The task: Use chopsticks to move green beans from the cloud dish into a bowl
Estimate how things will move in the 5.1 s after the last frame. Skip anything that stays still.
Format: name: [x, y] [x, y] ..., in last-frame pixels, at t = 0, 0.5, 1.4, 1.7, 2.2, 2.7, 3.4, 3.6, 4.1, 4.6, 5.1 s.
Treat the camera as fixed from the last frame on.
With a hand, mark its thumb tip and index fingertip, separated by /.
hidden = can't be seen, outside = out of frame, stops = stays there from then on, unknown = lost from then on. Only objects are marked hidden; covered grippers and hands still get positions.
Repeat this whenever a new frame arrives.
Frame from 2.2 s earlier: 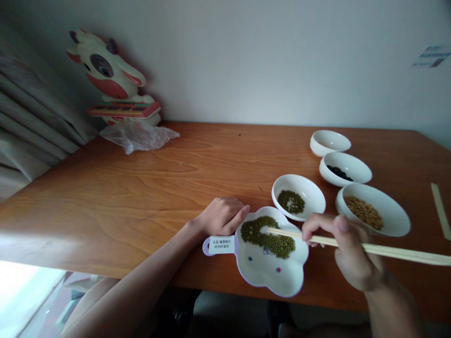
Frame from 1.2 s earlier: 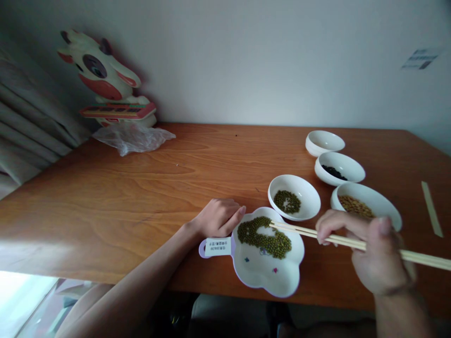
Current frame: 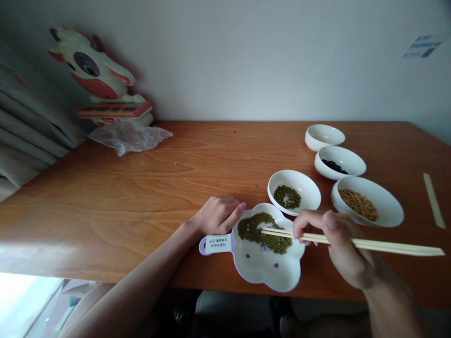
pair of wooden chopsticks: [344, 241] [341, 240] [343, 240] [340, 241] [342, 240] [374, 217] [337, 242] [336, 241] [360, 238] [359, 241] [333, 243]
right hand: [322, 216]/[300, 243] [316, 215]/[300, 243] [323, 215]/[299, 241] [322, 217]/[297, 242] [322, 216]/[297, 241] outside/[358, 214] [315, 219]/[295, 244] [315, 219]/[295, 245] [375, 214]/[318, 237] [374, 217]/[316, 237] [313, 222]/[294, 247]

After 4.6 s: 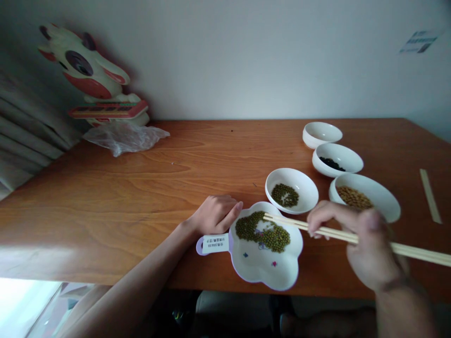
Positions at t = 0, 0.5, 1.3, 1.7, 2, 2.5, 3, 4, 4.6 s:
pair of wooden chopsticks: [356, 238] [330, 241] [342, 241] [330, 239] [332, 240] [328, 238] [329, 239] [376, 225] [349, 241]
right hand: [370, 213]/[313, 235] [309, 220]/[291, 245] [324, 217]/[296, 244] [309, 218]/[289, 242] [310, 217]/[290, 243] [307, 217]/[288, 242] [310, 217]/[289, 241] outside/[353, 224] [329, 216]/[304, 244]

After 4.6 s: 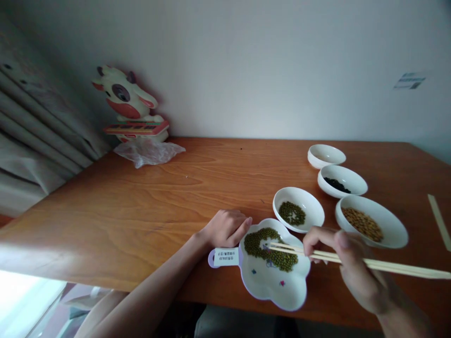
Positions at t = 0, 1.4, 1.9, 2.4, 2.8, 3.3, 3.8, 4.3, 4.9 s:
pair of wooden chopsticks: [352, 261] [340, 258] [341, 257] [375, 231] [393, 277] [363, 291] [380, 316] [356, 312] [343, 324]
left hand: [251, 223]/[240, 235] [251, 223]/[240, 234] [251, 223]/[241, 235] [252, 223]/[240, 234] [246, 215]/[236, 232] [213, 215]/[209, 242] [217, 226]/[212, 251] [222, 232]/[214, 254] [226, 247]/[222, 259]
right hand: [332, 236]/[311, 262] [328, 235]/[308, 261] [328, 236]/[307, 259] outside/[366, 226] outside/[374, 258] [359, 266]/[347, 286] [405, 298]/[361, 313] [342, 280]/[326, 293] [321, 291]/[312, 312]

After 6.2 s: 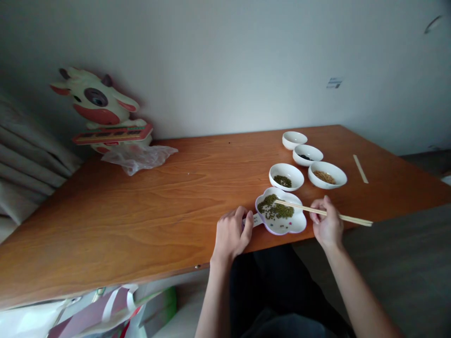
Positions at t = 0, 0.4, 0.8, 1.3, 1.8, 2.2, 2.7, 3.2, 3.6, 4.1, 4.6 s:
pair of wooden chopsticks: [320, 215] [318, 213] [321, 213] [329, 215] [309, 198] [303, 178] [314, 187] [308, 190] [305, 189] stops
white and purple cloud-shaped dish with handle: [280, 211] [280, 211] [283, 212] [283, 218] [270, 212] stops
left hand: [252, 214]/[248, 221] [258, 220]/[248, 220] [247, 227]/[256, 220] [241, 228]/[251, 221] [233, 227]/[242, 222] [252, 239]/[235, 212] [228, 213]/[227, 219] [231, 216]/[228, 231] stops

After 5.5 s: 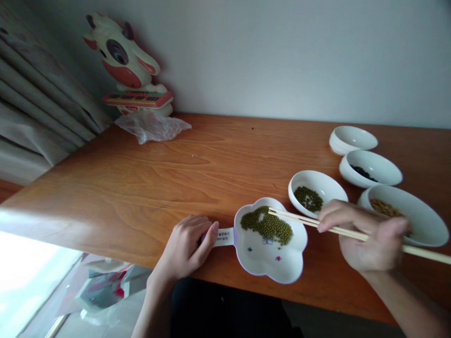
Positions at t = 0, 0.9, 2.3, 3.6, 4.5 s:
pair of wooden chopsticks: [359, 236] [340, 247] [312, 245] [362, 232] [333, 249]
right hand: [412, 221]/[325, 233] [334, 235]/[305, 254] [324, 232]/[288, 248] [440, 224]/[344, 234] [345, 237]/[298, 255]

